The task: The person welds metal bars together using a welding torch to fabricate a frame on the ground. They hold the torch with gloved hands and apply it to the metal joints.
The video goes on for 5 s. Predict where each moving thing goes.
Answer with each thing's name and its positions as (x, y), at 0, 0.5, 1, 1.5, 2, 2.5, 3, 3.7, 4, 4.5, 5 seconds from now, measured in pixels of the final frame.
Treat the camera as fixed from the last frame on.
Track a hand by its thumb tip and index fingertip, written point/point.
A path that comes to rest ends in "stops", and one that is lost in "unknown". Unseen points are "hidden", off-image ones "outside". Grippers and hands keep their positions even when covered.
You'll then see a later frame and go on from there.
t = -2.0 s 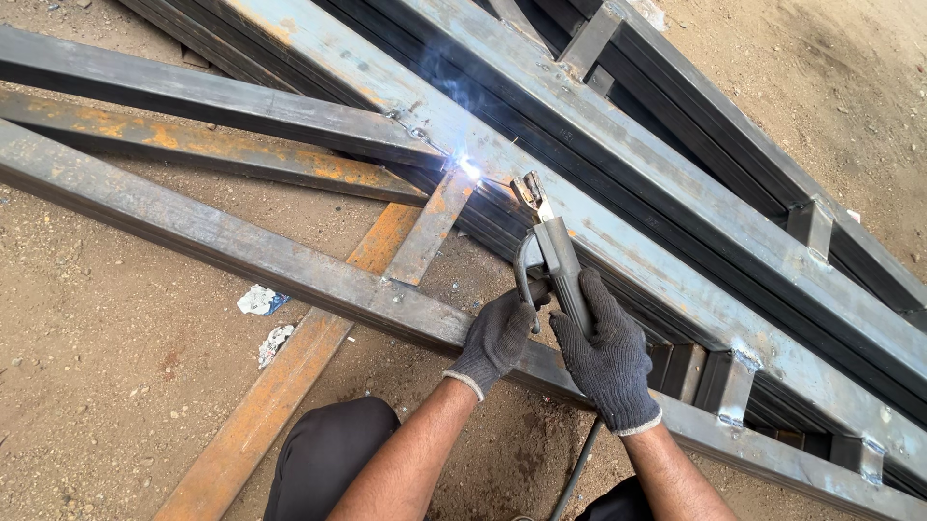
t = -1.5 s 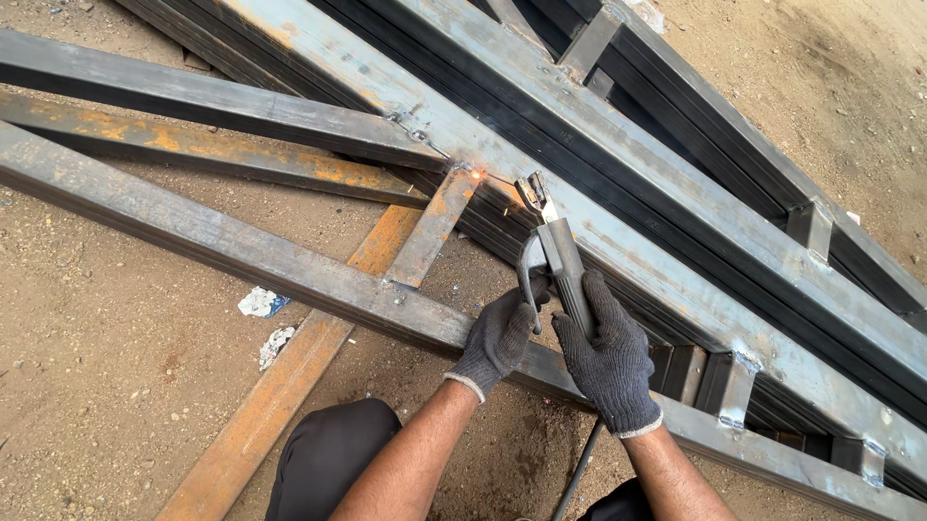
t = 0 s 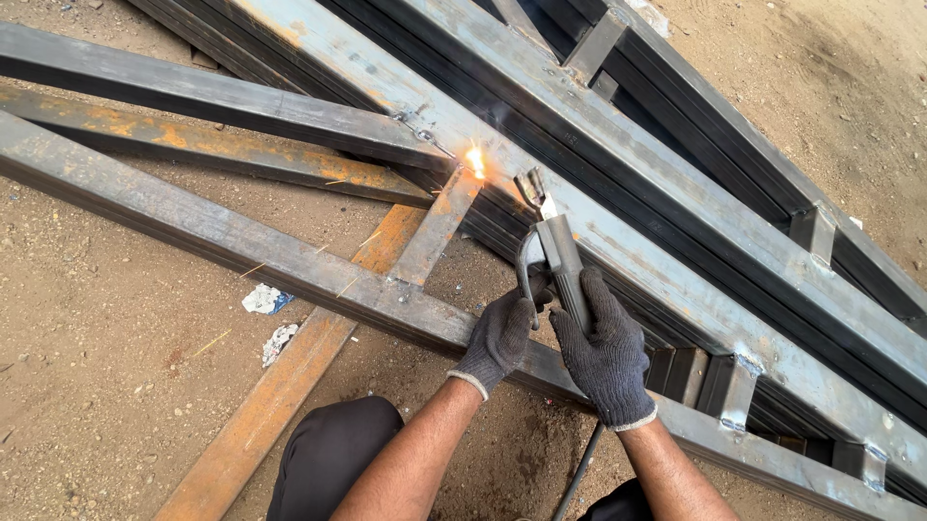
left hand: (528, 302)/(545, 291) (521, 295)/(525, 319) (523, 296)/(536, 306) (522, 296)/(527, 316) (520, 294)/(534, 292) (521, 291)/(531, 310) (523, 289)/(540, 282) (519, 289)/(524, 315) (515, 284)/(530, 308) (513, 288)/(532, 279) (513, 287)/(528, 294)

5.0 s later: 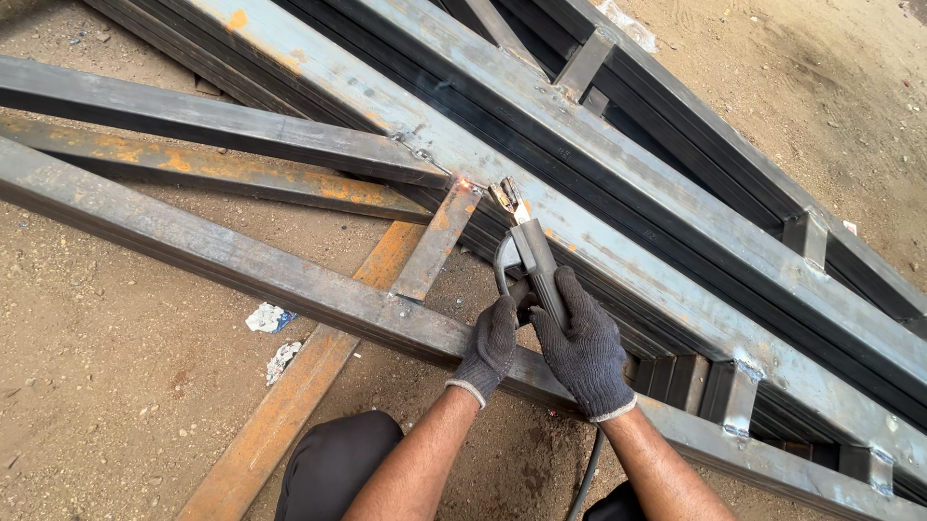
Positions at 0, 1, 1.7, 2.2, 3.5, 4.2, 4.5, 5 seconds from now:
left hand: (508, 294)/(524, 301) (511, 295)/(527, 281) (515, 300)/(529, 293) (518, 298)/(534, 285) (520, 301)/(533, 287) (519, 301)/(533, 285) (521, 299)/(533, 281) (523, 298)/(529, 312)

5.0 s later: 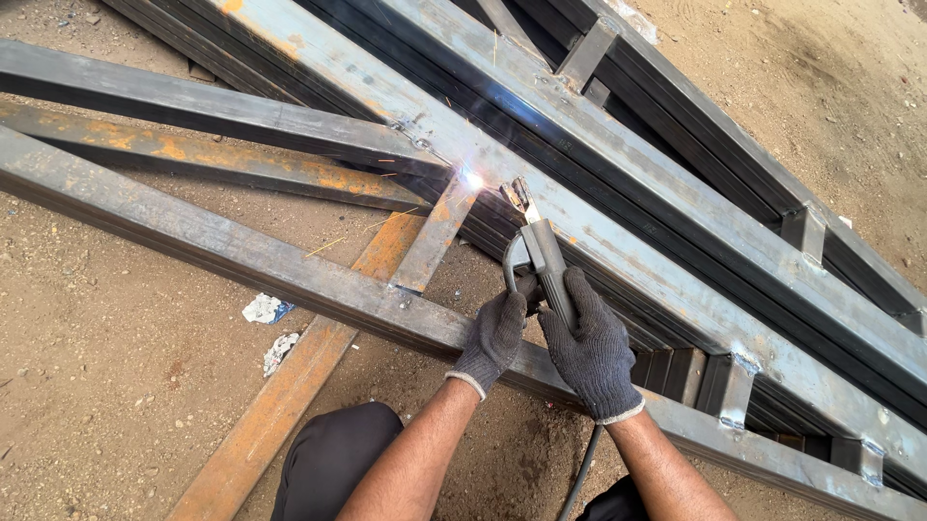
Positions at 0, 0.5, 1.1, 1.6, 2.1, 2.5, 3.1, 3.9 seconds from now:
left hand: (522, 294)/(527, 308) (509, 291)/(525, 271) stops
right hand: (543, 314)/(574, 273) (536, 306)/(570, 266) (531, 302)/(562, 262) stops

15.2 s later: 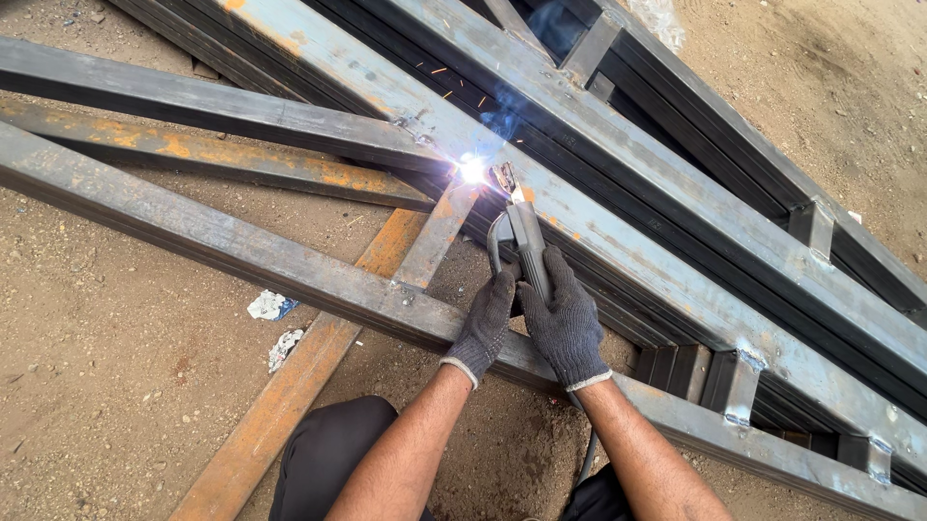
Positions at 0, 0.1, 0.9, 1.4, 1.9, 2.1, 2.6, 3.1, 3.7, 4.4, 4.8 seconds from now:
left hand: (506, 276)/(525, 263) (506, 275)/(526, 265) (512, 276)/(527, 278) (511, 274)/(524, 282) (512, 276)/(526, 275) (511, 276)/(526, 280) (513, 276)/(526, 286) stops

